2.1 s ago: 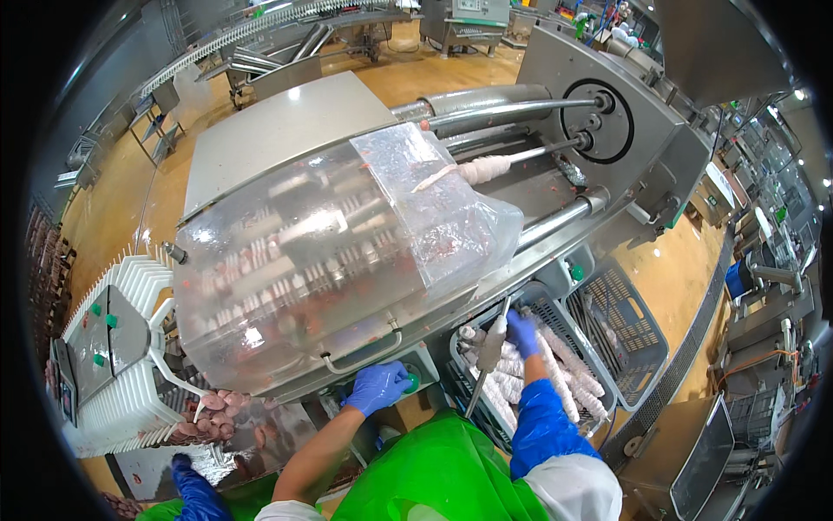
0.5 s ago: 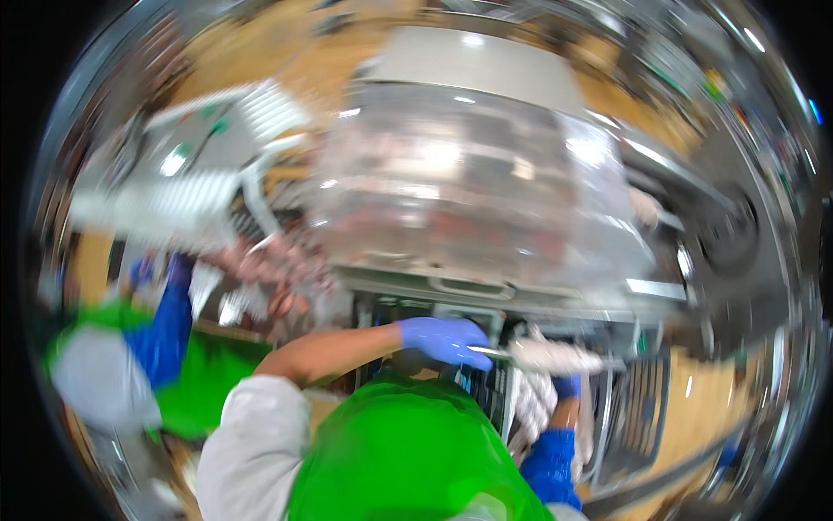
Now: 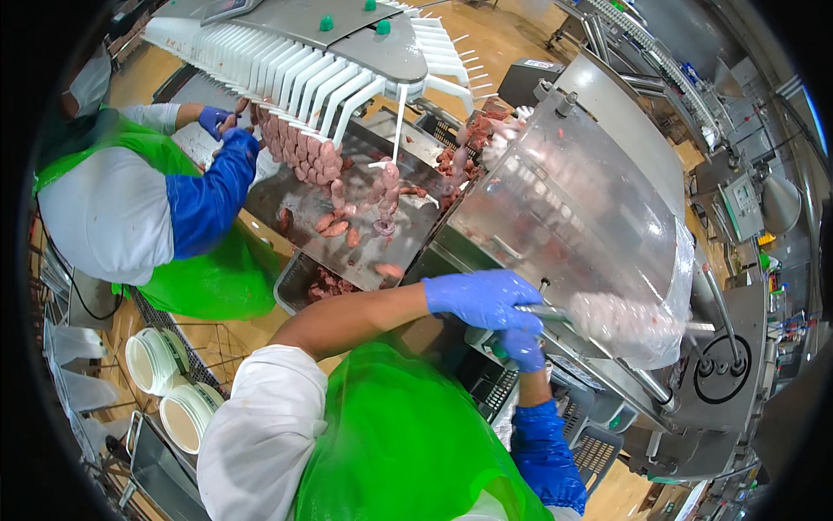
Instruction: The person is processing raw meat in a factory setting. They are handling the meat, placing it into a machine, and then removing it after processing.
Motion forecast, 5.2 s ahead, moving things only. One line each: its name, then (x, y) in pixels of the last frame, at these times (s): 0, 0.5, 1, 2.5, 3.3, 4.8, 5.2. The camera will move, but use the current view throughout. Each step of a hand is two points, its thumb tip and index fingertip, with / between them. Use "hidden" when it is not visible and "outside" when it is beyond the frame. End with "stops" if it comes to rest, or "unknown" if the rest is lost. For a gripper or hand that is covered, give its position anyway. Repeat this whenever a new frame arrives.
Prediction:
white shirred sausage casing: (625, 322) (624, 316) (663, 335) (666, 221) (736, 318) (730, 329) (722, 320)
thin metal rod: (605, 320) (613, 307) (642, 292) (657, 215) (661, 221) hidden hidden
left hand: (538, 332)/(525, 317) (577, 296)/(578, 264) (657, 304)/(672, 298) (625, 197)/(615, 177) (625, 197)/(613, 177) (711, 307)/(710, 297) (708, 297)/(708, 285)
right hand: (489, 312)/(485, 298) (653, 341)/(658, 344) (651, 330)/(657, 331) (673, 257)/(683, 245) (661, 237)/(672, 221) (712, 384)/(717, 379) (736, 337)/(736, 335)

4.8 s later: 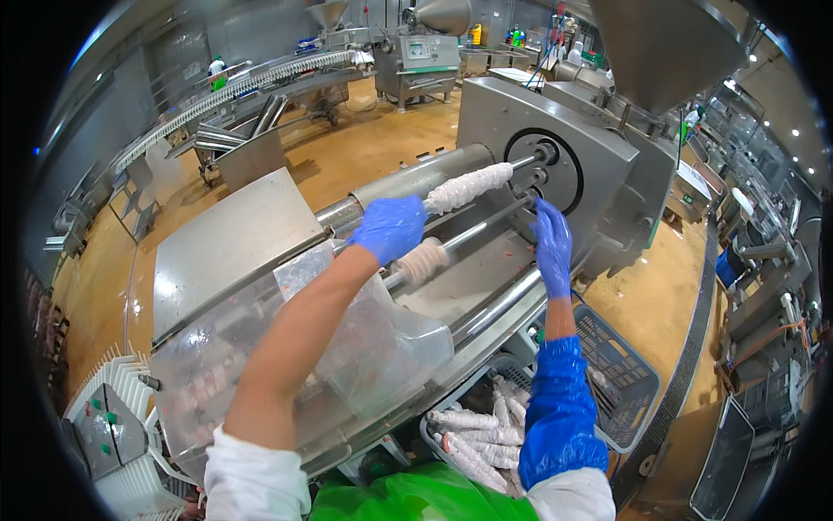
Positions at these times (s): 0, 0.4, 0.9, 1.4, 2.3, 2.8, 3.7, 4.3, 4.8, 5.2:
white shirred sausage casing: (469, 188) (456, 191) (456, 187) (463, 187) (469, 185) (460, 185) (424, 202) (415, 205) stops
left hand: (422, 219)/(411, 215) (400, 230)/(386, 224) (398, 228)/(385, 222) (400, 228)/(388, 224) (401, 228)/(388, 223) (397, 226)/(384, 223) (312, 282)/(304, 283) (195, 343)/(201, 357) (195, 349)/(201, 364) (190, 353)/(194, 350)
right hand: (542, 221)/(541, 208) (490, 171)/(490, 167) (489, 172)/(490, 171) (494, 178)/(490, 175) (512, 169)/(510, 171) (559, 222)/(570, 196) (372, 245)/(360, 213) (422, 280)/(416, 279) (427, 277)/(420, 274) (445, 297)/(439, 282)

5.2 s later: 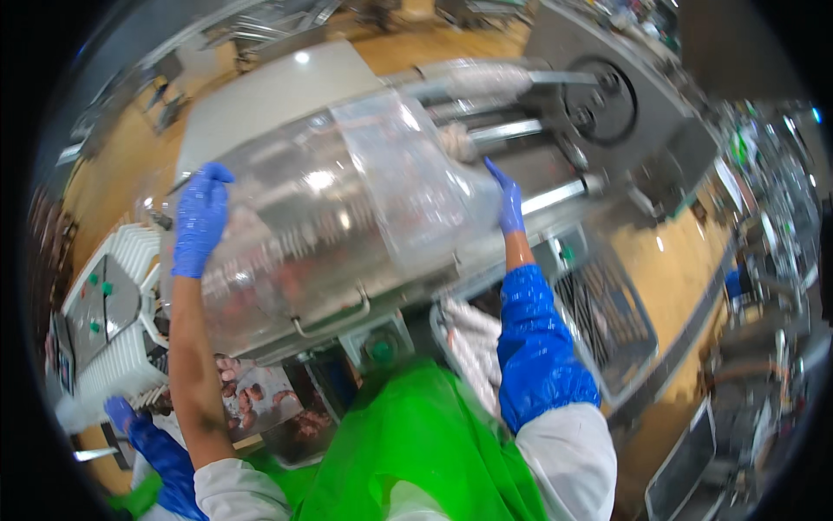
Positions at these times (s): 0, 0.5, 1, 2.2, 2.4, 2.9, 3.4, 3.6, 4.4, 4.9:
long white casing on a metal rod: hidden (537, 359) (533, 351) (600, 402) (592, 346) (543, 306) (509, 314) (505, 311) (510, 321) (500, 314)
left hand: (216, 185)/(221, 183) (214, 194)/(220, 183) (221, 218)/(224, 205) (549, 311)/(569, 303) (518, 325)/(559, 297) (484, 371)/(479, 355) (443, 374)/(439, 362) (433, 374)/(423, 371) (443, 356)/(432, 347) (409, 353)/(400, 348)
right hand: (487, 183)/(484, 168) (538, 402)/(550, 390) (537, 389)/(550, 375) (581, 387)/(597, 375) (560, 367)/(577, 349) (554, 333)/(555, 287) (614, 310)/(604, 313) (641, 303)/(634, 294) (545, 294)/(545, 292) (533, 297)/(548, 299)

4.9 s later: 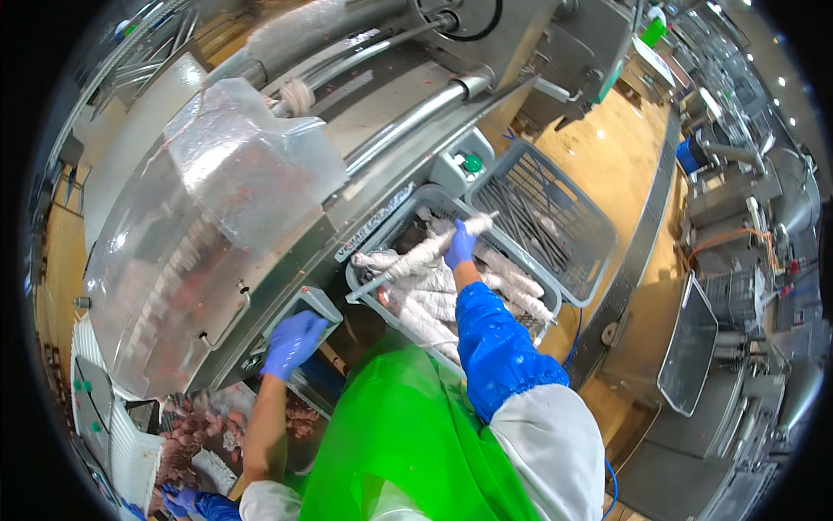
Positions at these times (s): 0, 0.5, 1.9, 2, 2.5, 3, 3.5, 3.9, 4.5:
long white casing on a metal rod: (427, 251) (411, 261) stops
left hand: (329, 327)/(323, 325) (305, 341)/(298, 340) (305, 337)/(304, 333) (307, 333)/(305, 331) (313, 335)/(307, 335) stops
right hand: (458, 222)/(476, 219) (390, 168)/(395, 153) (451, 169)/(466, 162) (457, 168)/(479, 161) (459, 173)/(480, 160) (461, 170)/(483, 159) (463, 169)/(485, 160) (458, 174)/(486, 159) (458, 176)/(483, 161)

